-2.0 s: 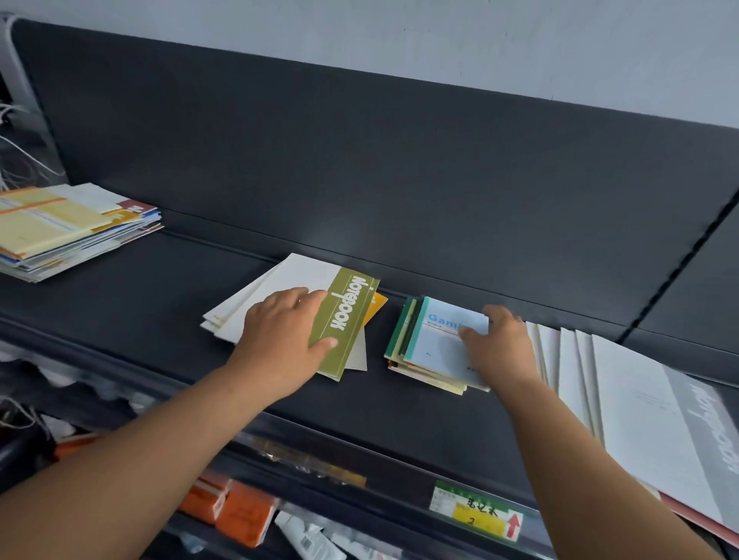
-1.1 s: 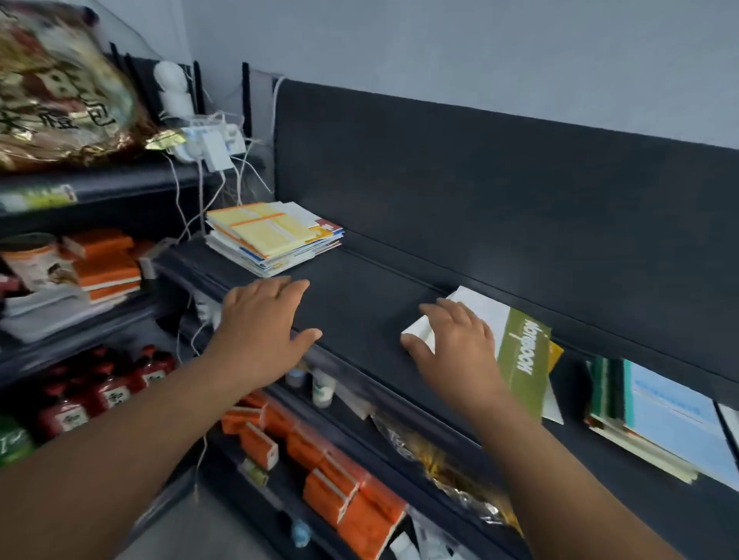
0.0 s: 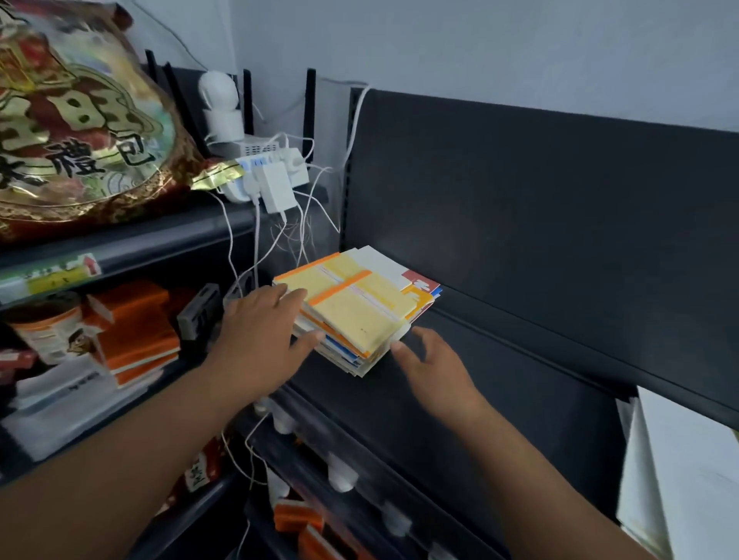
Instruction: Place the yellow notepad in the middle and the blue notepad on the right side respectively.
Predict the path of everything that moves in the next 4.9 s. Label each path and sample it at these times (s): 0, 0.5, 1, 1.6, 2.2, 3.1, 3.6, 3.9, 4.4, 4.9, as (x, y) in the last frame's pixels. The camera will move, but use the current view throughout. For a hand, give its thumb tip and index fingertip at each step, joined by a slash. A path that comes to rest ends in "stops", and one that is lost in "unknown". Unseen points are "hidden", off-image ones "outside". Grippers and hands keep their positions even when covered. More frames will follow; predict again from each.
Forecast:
yellow Gambit notepad with orange spine: (363, 311) (364, 308) (381, 317) (375, 314) (384, 314) (506, 346) outside outside outside outside
yellow Gambit notepad with orange spine: (319, 281) (319, 281) (349, 285) (346, 283) (347, 284) (430, 284) outside hidden hidden hidden
gray and white notebook: hidden hidden (370, 263) (372, 264) (382, 265) (495, 263) outside outside outside outside
light blue Gambit notepad: hidden hidden (317, 261) (326, 265) (348, 338) (441, 375) outside outside outside outside
yellow Gambit notepad with orange spine: hidden hidden (352, 346) (355, 348) (372, 355) (414, 344) outside outside outside outside
left hand: (323, 327)/(302, 284) (326, 283)/(313, 285) (340, 298)/(344, 289) (338, 309)/(347, 281) (332, 305)/(353, 274) (438, 317)/(450, 329) outside outside outside outside
right hand: (394, 337)/(412, 322) (376, 305)/(377, 322) (388, 321)/(397, 323) (388, 321)/(395, 329) (399, 330)/(409, 330) (518, 373)/(521, 355) outside outside outside outside

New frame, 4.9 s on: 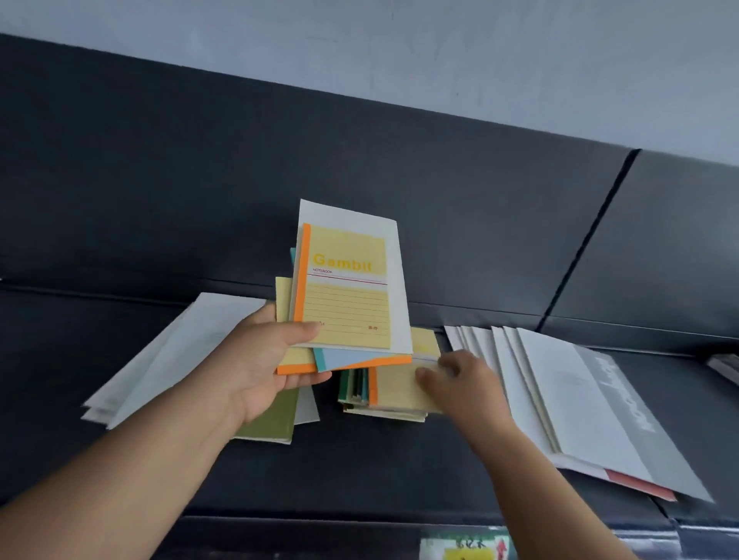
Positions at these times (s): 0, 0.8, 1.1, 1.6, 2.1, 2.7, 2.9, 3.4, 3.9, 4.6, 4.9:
yellow Gambit notepad with orange spine: (406, 372) (414, 400) (414, 400) (414, 400) hidden hidden hidden hidden hidden hidden hidden
yellow Gambit notepad with orange spine: (343, 288) (458, 332) (430, 330) (431, 392) stops
gray and white notebook: (356, 248) (360, 288) (319, 279) (367, 298) (360, 306) (264, 322) (186, 288) (211, 358) stops
light blue Gambit notepad: (344, 359) (384, 388) (317, 361) (349, 377) (348, 376) (316, 363) (332, 332) (347, 326) (357, 327) (413, 353) (435, 383)
yellow Gambit notepad with orange spine: (294, 352) (314, 341) (255, 316) (295, 329) (288, 332) (356, 330) (286, 331) (301, 318) (302, 301) (317, 278) (372, 286)
left hand: (324, 327)/(327, 305) (356, 347)/(349, 321) (294, 327)/(287, 300) (331, 341)/(331, 312) (327, 341)/(324, 312) (177, 321)/(194, 303) (100, 291)/(116, 262) (251, 419)/(244, 376) (289, 330)/(293, 327) (265, 292)/(275, 289) (322, 291)/(332, 296)
right hand: (424, 365)/(435, 357) (426, 341)/(439, 329) (423, 346)/(437, 334) (425, 311)/(412, 313) (394, 318)/(397, 315) (321, 348)/(314, 330) (346, 337)/(346, 315) (360, 331)/(365, 306) (373, 339)/(373, 315) (434, 354)/(434, 334) (449, 339)/(437, 355)

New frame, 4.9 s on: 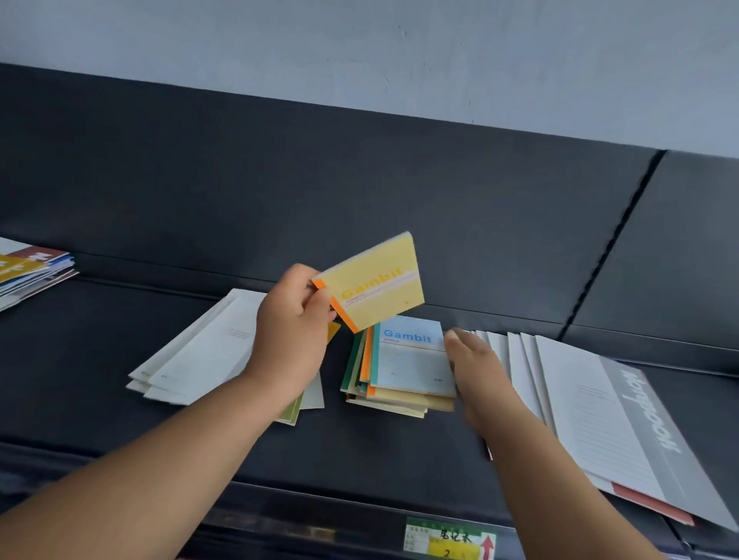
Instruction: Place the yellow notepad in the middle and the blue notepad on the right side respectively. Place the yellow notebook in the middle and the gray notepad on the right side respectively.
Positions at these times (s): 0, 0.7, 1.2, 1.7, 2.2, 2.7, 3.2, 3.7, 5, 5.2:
yellow Gambit notepad with orange spine: (372, 283) (409, 340) stops
yellow and white notebook: (14, 264) (14, 264) (14, 264) (14, 264) (14, 264) (14, 264) (14, 264) outside outside outside
red and white notebook: (32, 252) (32, 252) (32, 252) (32, 252) (32, 252) (32, 252) (32, 252) (32, 252) (47, 267) (48, 242)
left hand: (320, 285)/(330, 290) (391, 314)/(359, 289) (375, 352)/(348, 312) (179, 371)/(154, 309) outside outside outside outside outside outside
right hand: (448, 337)/(435, 352) (451, 359)/(452, 363) (434, 355)/(440, 327) (270, 365)/(280, 318) outside outside outside/(11, 278) outside outside outside

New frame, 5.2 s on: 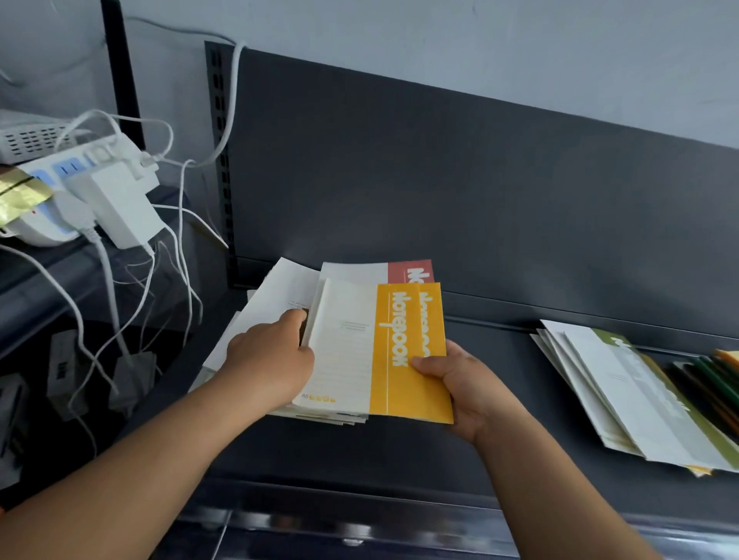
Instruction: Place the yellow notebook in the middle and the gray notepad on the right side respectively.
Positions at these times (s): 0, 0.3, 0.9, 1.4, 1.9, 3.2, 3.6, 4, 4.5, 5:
yellow and white notebook: (375, 351) (435, 338) (453, 387) (509, 394) (731, 477) outside outside outside outside outside
yellow and white notebook: (432, 335) (496, 325) (508, 366) (564, 381) outside outside outside outside outside outside
red and white notebook: (383, 274) (447, 260) (460, 312) (502, 307) (702, 362) (738, 262) (721, 278) outside outside outside
gray Gambit notepad: hidden (336, 355) (365, 361) (478, 383) (697, 450) outside outside outside stops
left hand: (301, 339)/(307, 312) (316, 338)/(309, 315) (378, 400)/(369, 340) (500, 413)/(479, 342) (678, 473)/(680, 456) outside outside outside outside (729, 381)/(730, 357)
right hand: (409, 361)/(406, 341) (466, 357)/(465, 335) (485, 400)/(485, 381) (534, 412)/(527, 387) outside outside outside outside outside outside

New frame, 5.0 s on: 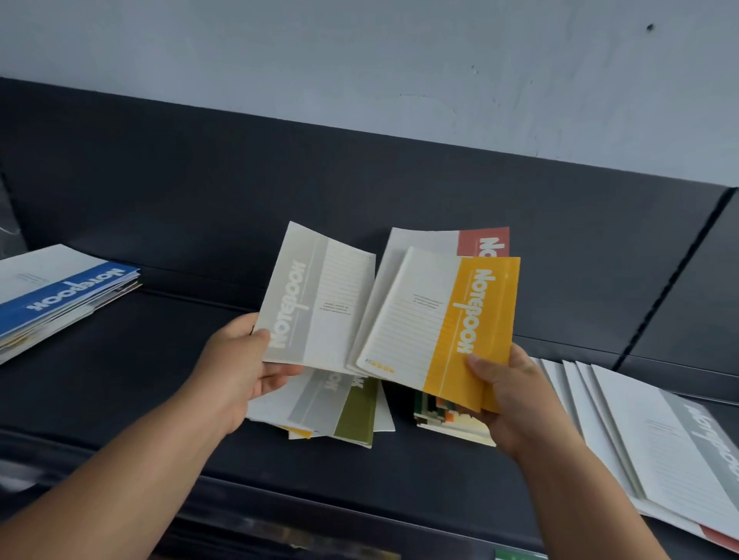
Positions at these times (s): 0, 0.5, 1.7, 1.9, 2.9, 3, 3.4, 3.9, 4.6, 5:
yellow and white notebook: (430, 327) (418, 327) (468, 346) (451, 342) (314, 349) (316, 349) (339, 370) (341, 369) (356, 371) (369, 377)
yellow and white notebook: (506, 318) (496, 315) (547, 337) (528, 332) (250, 323) (244, 322) (273, 378) (280, 378) (314, 374) (305, 364)
red and white notebook: (448, 242) (435, 242) (482, 259) (466, 254) (239, 255) (224, 251) (190, 328) (206, 331) (189, 256) (271, 199)
gray and white notebook: (314, 300) (284, 326) (342, 341) (342, 341) (342, 341) (342, 341) (342, 341) (342, 341) hidden hidden
left hand: (266, 331)/(285, 312) (243, 337)/(259, 335) (327, 270)/(362, 247) (355, 275)/(353, 275) (188, 326)/(209, 318) (171, 322)/(193, 316) (136, 345)/(151, 341) (155, 347)/(168, 341) (137, 288)/(152, 274) (251, 255)/(266, 249)
right hand: (467, 352)/(469, 335) (449, 347)/(457, 328) (499, 372)/(505, 350) (482, 367)/(486, 346) (335, 365)/(345, 352) (340, 366)/(350, 353) (363, 375)/(379, 359) (271, 418)/(302, 378) (339, 344)/(335, 327) (436, 333)/(423, 318)

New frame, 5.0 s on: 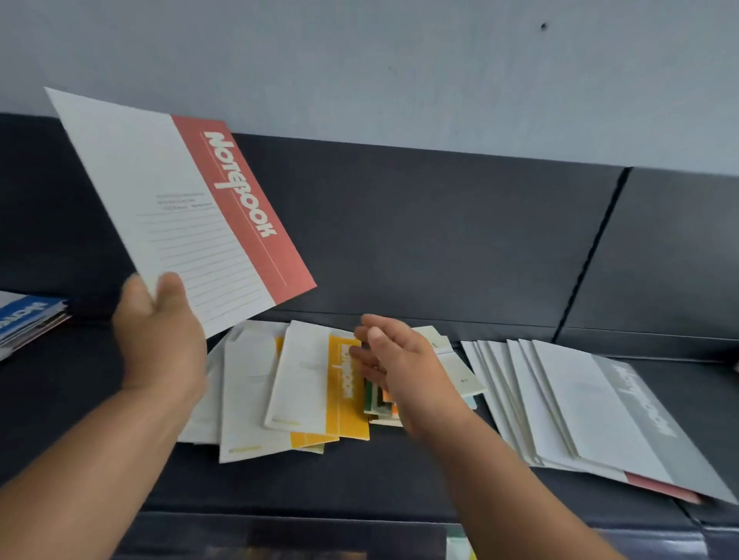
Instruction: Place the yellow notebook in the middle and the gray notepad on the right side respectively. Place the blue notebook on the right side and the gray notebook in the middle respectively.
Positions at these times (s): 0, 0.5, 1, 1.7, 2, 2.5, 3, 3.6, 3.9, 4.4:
red and white notebook: (191, 214) (511, 316) (585, 412) (590, 409) (590, 409) hidden hidden hidden hidden hidden
blue and white notebook: (21, 312) (21, 312) (21, 312) (21, 312) (21, 312) (21, 312) (21, 312) outside outside (10, 371)
left hand: (168, 274)/(185, 266) (480, 325)/(495, 323) (569, 431)/(545, 404) (379, 362)/(356, 312) (234, 381)/(208, 329) outside outside outside outside outside
right hand: (373, 330)/(359, 317) (590, 364)/(588, 349) (669, 452)/(667, 432) (443, 360)/(435, 331) (303, 377)/(302, 342) (6, 416)/(41, 365) outside outside outside outside

